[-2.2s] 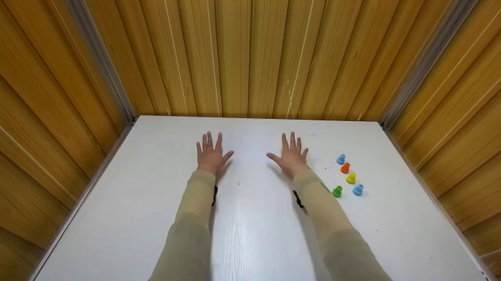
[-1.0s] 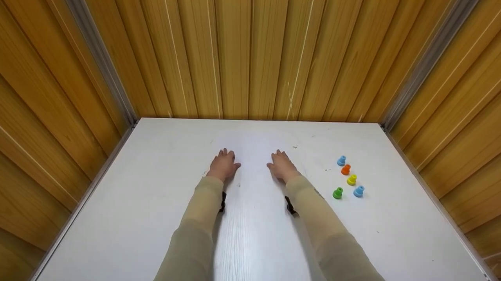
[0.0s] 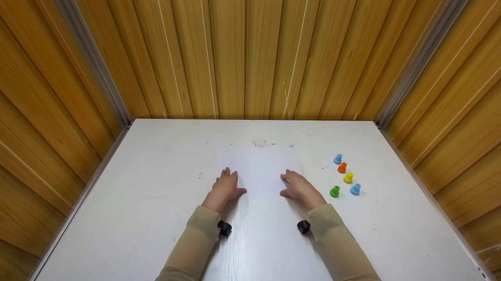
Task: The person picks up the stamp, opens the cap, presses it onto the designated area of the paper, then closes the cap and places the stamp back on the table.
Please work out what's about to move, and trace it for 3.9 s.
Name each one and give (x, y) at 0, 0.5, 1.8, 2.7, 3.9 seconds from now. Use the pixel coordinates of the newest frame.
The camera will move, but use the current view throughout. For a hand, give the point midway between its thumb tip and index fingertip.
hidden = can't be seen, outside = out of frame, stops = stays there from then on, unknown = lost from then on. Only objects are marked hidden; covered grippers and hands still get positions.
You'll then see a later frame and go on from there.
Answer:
green stamp: (335, 191) (335, 191) (335, 191) (327, 191) (320, 177)
green stamp cap: (334, 195) (334, 195) (334, 195) (325, 195) (318, 181)
right hand: (286, 187) (288, 193) (339, 188) (329, 193) (322, 178)

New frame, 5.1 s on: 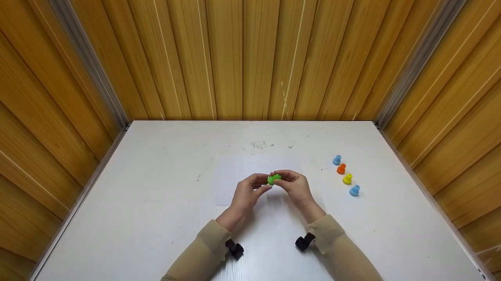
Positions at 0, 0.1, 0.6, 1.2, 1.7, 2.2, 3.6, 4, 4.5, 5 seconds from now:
green stamp: (275, 179) (274, 179) (271, 178) (271, 179) (275, 175) (268, 161) (252, 164) stops
green stamp cap: (269, 181) (268, 181) (265, 180) (265, 181) (258, 177) (242, 171) stops
left hand: (274, 184) (274, 185) (272, 184) (271, 184) (264, 180) (248, 173) stops
right hand: (277, 179) (276, 179) (274, 180) (275, 179) (277, 175) (271, 162) (254, 165) stops

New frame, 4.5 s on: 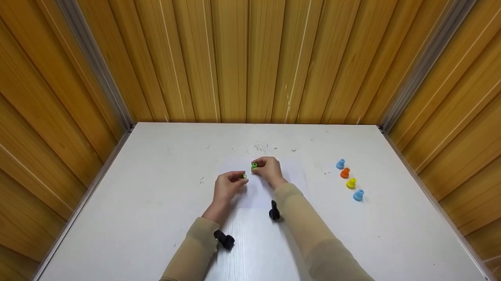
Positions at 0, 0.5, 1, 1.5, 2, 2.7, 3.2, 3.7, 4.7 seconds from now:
green stamp: (254, 167) (255, 167) (255, 167) (254, 167) (254, 167) (264, 158) (266, 169) (264, 175) (263, 177)
green stamp cap: (244, 176) (245, 177) (245, 177) (245, 177) (245, 176) (246, 177) (251, 178) (255, 179) (257, 179)
left hand: (250, 179) (250, 179) (250, 180) (251, 179) (251, 179) (253, 179) (257, 181) (261, 182) (262, 182)
right hand: (257, 170) (257, 170) (257, 170) (257, 170) (257, 169) (265, 159) (268, 170) (266, 176) (264, 178)

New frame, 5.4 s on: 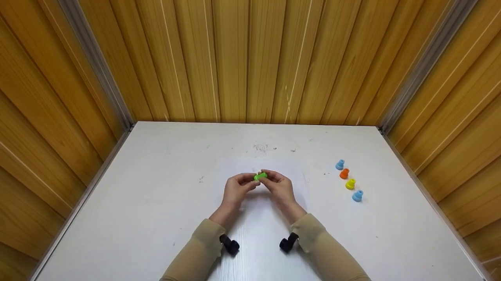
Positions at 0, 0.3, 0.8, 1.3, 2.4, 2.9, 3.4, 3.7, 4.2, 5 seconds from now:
green stamp: (262, 176) (264, 175) (273, 170) (300, 158) (313, 160) stops
green stamp cap: (257, 178) (259, 177) (269, 173) (297, 161) (311, 164) stops
left hand: (262, 181) (258, 180) (248, 188) (248, 191) unknown
right hand: (265, 177) (267, 175) (277, 171) (303, 158) (315, 161) (315, 161) (316, 161) (322, 157) (353, 163) (363, 196)

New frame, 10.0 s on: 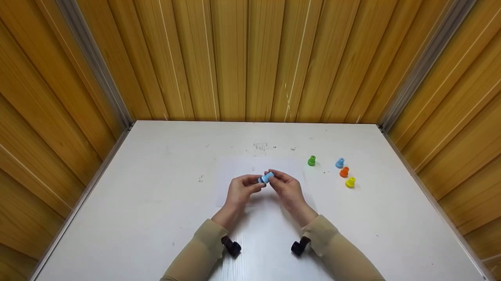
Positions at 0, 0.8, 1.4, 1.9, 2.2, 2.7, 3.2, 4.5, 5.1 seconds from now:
light blue stamp: (268, 177) (273, 161) (266, 164) (265, 165) (265, 165) (265, 165) (265, 165) (265, 165) hidden
light blue stamp cap: (261, 180) (248, 173) (248, 174) (248, 176) (248, 176) (248, 176) (248, 176) (249, 176) hidden
left hand: (268, 183) (254, 177) stops
right hand: (273, 176) (277, 162) (270, 164) (268, 167) stops

